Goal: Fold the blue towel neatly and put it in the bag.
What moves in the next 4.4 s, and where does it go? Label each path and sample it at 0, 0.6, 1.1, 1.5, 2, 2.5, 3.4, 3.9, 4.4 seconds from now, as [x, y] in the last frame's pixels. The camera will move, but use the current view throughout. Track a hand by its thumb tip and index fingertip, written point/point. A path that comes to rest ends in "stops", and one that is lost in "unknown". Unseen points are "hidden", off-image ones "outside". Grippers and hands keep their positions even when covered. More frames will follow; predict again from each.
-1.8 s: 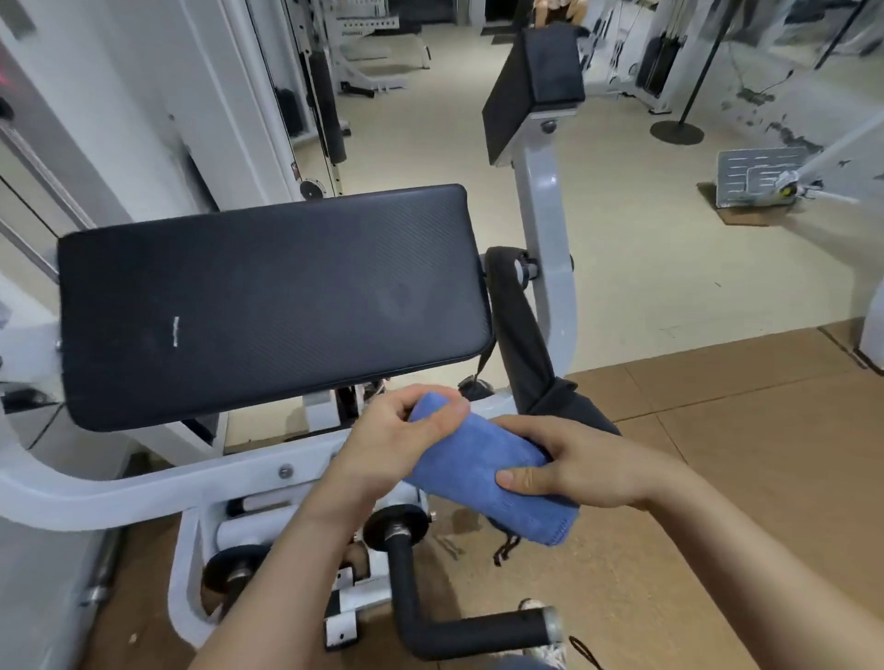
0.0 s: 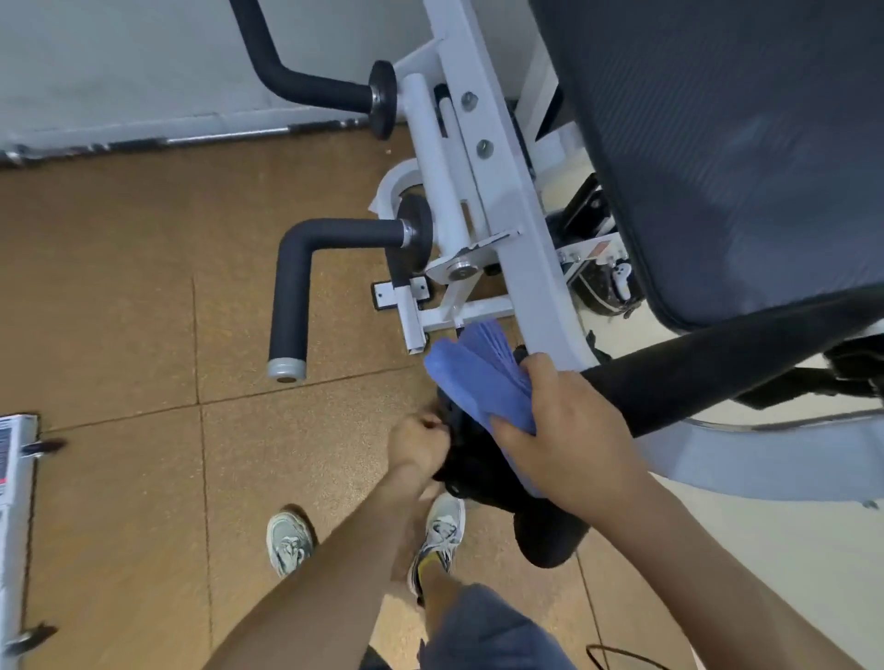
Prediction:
folded blue towel: [486, 384] [601, 588] hidden outside [706, 316] [714, 317] [602, 337] [550, 339] hidden
dark canvas backpack: [486, 467] outside outside [663, 463] [503, 376] [471, 390] [469, 384] [464, 360] [466, 356]
left hand: [446, 426]/[455, 435] [443, 506]/[492, 416] unknown
right hand: [491, 410]/[521, 391] [559, 593]/[661, 305] unknown

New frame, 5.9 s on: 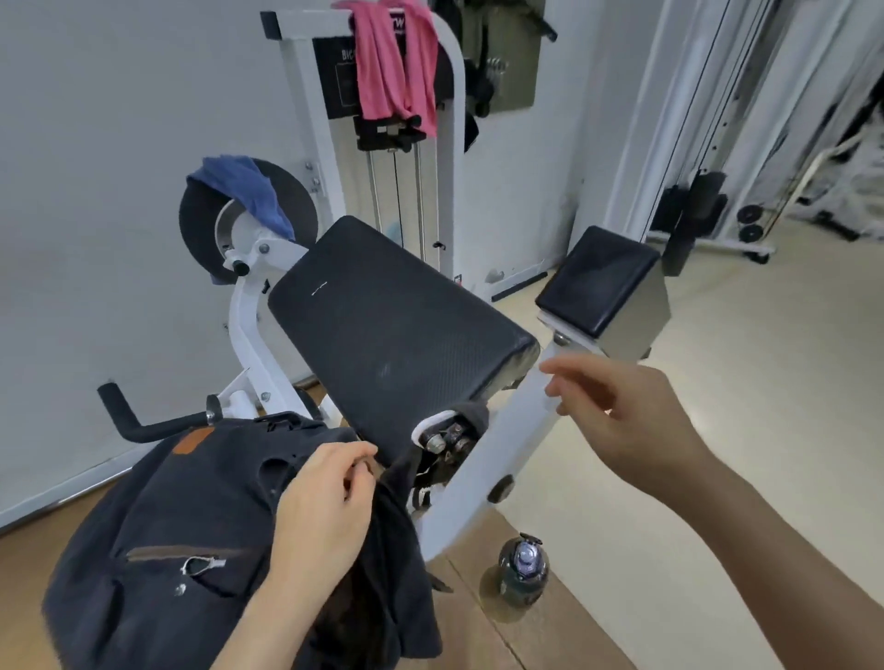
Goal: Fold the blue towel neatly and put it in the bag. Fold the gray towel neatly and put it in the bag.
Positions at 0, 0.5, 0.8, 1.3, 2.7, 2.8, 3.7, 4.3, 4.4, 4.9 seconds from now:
dark canvas backpack: [228, 546] [300, 471] stops
gray towel: hidden [545, 340] [545, 340] [545, 340] [535, 266] [543, 257] [521, 223] [387, 206] [408, 242] [398, 266]
left hand: [354, 474]/[370, 452] [814, 220]/[827, 218] [761, 330]/[769, 331] [600, 324]/[601, 324] [520, 240]/[508, 242] [524, 236]/[518, 235] [507, 228]/[522, 229] [459, 255]/[464, 239] [480, 277]/[476, 267] [429, 239]/[430, 239]
right hand: [551, 388]/[527, 377] [803, 242]/[789, 227] [798, 304]/[782, 296] [640, 303]/[625, 295] [496, 257]/[498, 251] [508, 234]/[510, 233] [487, 174]/[488, 173] [381, 202]/[377, 201] [393, 226]/[386, 230] [402, 231]/[392, 231]

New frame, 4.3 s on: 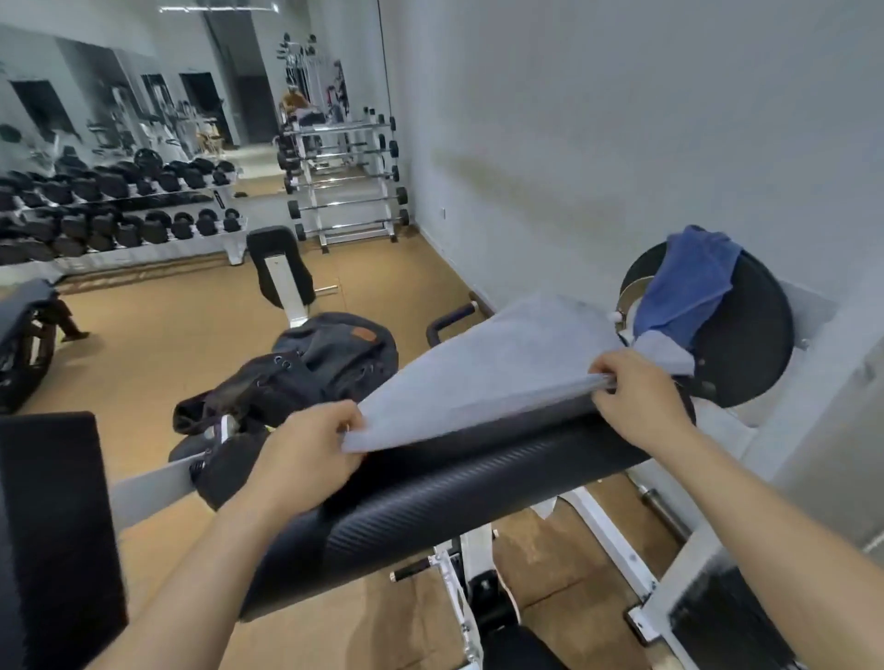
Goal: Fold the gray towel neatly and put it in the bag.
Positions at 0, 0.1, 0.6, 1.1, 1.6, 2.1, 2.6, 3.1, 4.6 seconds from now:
gray towel: [504, 366] [501, 433] [507, 447] [542, 447] [540, 432] [542, 433] [472, 461] [461, 451] [523, 402]
left hand: [353, 448]/[357, 444] [367, 521]/[375, 508] [470, 446]/[488, 456] [547, 374]/[537, 384] [530, 369]/[531, 369] [542, 358]/[546, 355] [405, 420]/[403, 416] [327, 441]/[324, 435] [498, 295]/[503, 302]
right hand: [603, 388]/[592, 380] [609, 438]/[593, 426] [639, 471]/[621, 447] [675, 409]/[676, 419] [692, 391]/[695, 403] [686, 395]/[719, 389] [445, 401]/[439, 394] [327, 599]/[281, 534] [631, 376]/[627, 361]

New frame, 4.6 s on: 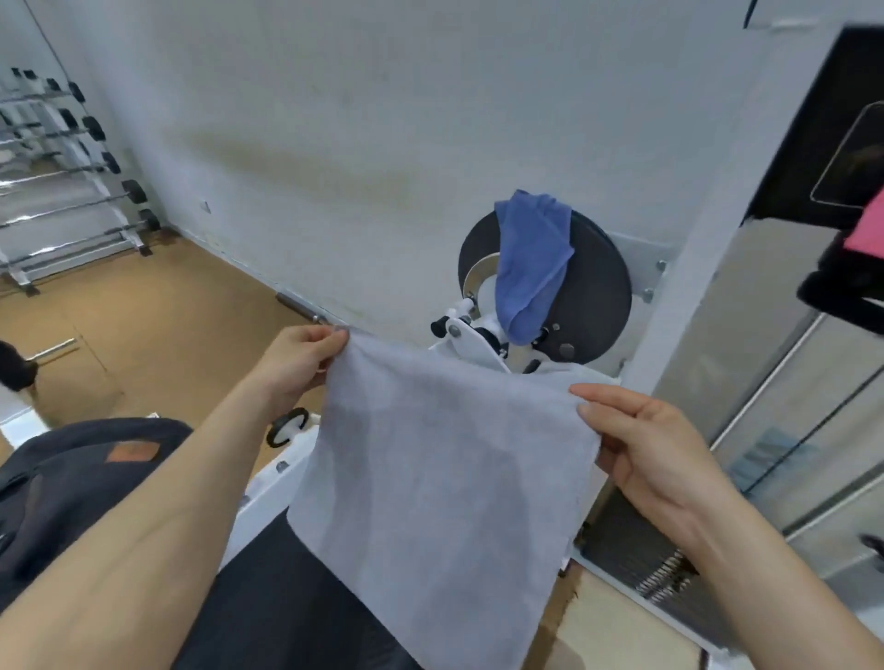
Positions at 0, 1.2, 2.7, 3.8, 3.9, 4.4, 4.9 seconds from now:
gray towel: [442, 490] [479, 463] [465, 380] [418, 572] [402, 600] [360, 629] [367, 658]
left hand: [343, 336]/[354, 342] [456, 364]/[452, 362] [352, 370]/[357, 356] [223, 552]/[238, 538] [200, 576]/[217, 564] [172, 659]/[176, 650] [371, 449]/[378, 454]
right hand: [571, 414]/[559, 395] [590, 400]/[591, 398] [553, 424]/[543, 416] outside outside outside [532, 566]/[528, 562]

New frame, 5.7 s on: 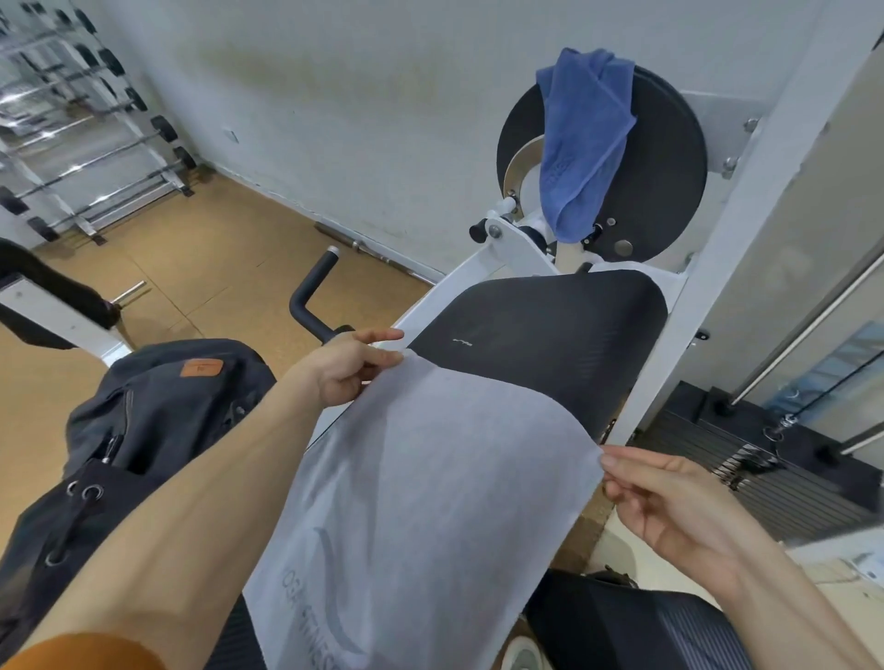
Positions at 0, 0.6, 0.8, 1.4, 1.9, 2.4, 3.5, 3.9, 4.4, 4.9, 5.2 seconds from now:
gray towel: [421, 511] [427, 500] [448, 483] [524, 391] [539, 360] [514, 393] [521, 404] [524, 405] [524, 402] [510, 393] [535, 435]
left hand: [400, 360]/[405, 341] [414, 371]/[422, 365] [418, 350]/[419, 348] [469, 275]/[472, 273] [436, 253]/[441, 240] [380, 341]/[380, 338] [380, 384]/[403, 381] [392, 400]/[419, 383] [419, 430]/[435, 416] [404, 330]/[387, 355] [404, 360]/[382, 388]
right hand: [597, 471]/[583, 456] [580, 452]/[574, 451] [603, 410]/[596, 413] [676, 285]/[684, 287] [692, 251]/[700, 249] [597, 477]/[591, 479] [572, 514]/[563, 501] [563, 519]/[560, 496] [584, 481]/[569, 485] [699, 310]/[664, 318] [739, 318]/[696, 300]

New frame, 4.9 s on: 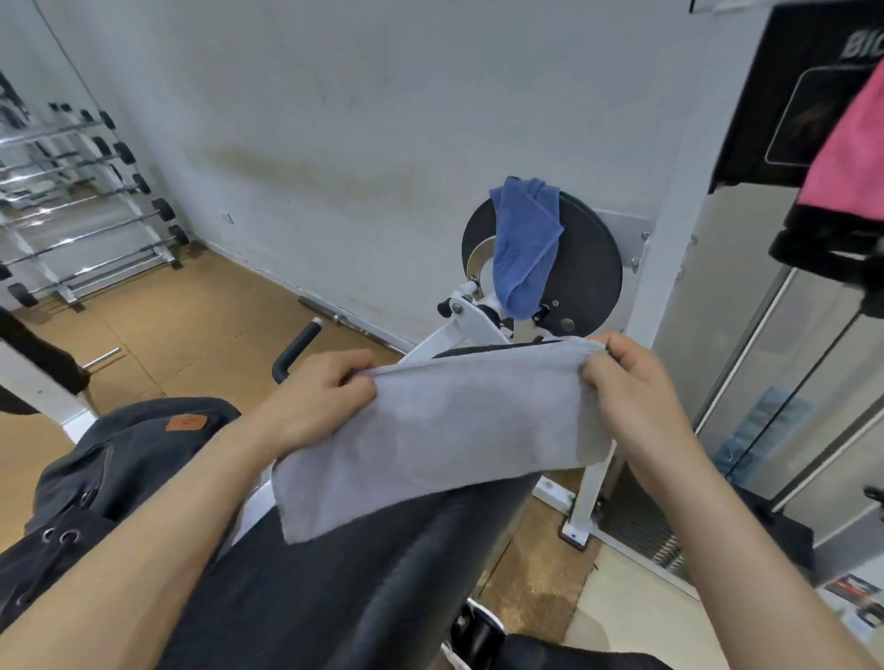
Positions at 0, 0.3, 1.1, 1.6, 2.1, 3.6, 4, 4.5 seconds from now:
gray towel: [456, 426] [472, 455] [501, 402] [498, 398] [495, 404] [459, 479] stops
left hand: [375, 377]/[361, 396] [374, 393]/[356, 418] [411, 375]/[409, 375] [413, 399]/[428, 385] [421, 473]/[454, 428] [476, 414]/[467, 426] [473, 411]/[467, 420] [480, 412]/[475, 419]
right hand: [588, 363]/[564, 368] [615, 368]/[584, 355] [591, 389]/[583, 393] [560, 400]/[558, 401] [552, 312]/[562, 295] [503, 418]/[501, 427] [519, 422]/[514, 420] [522, 418]/[519, 415]

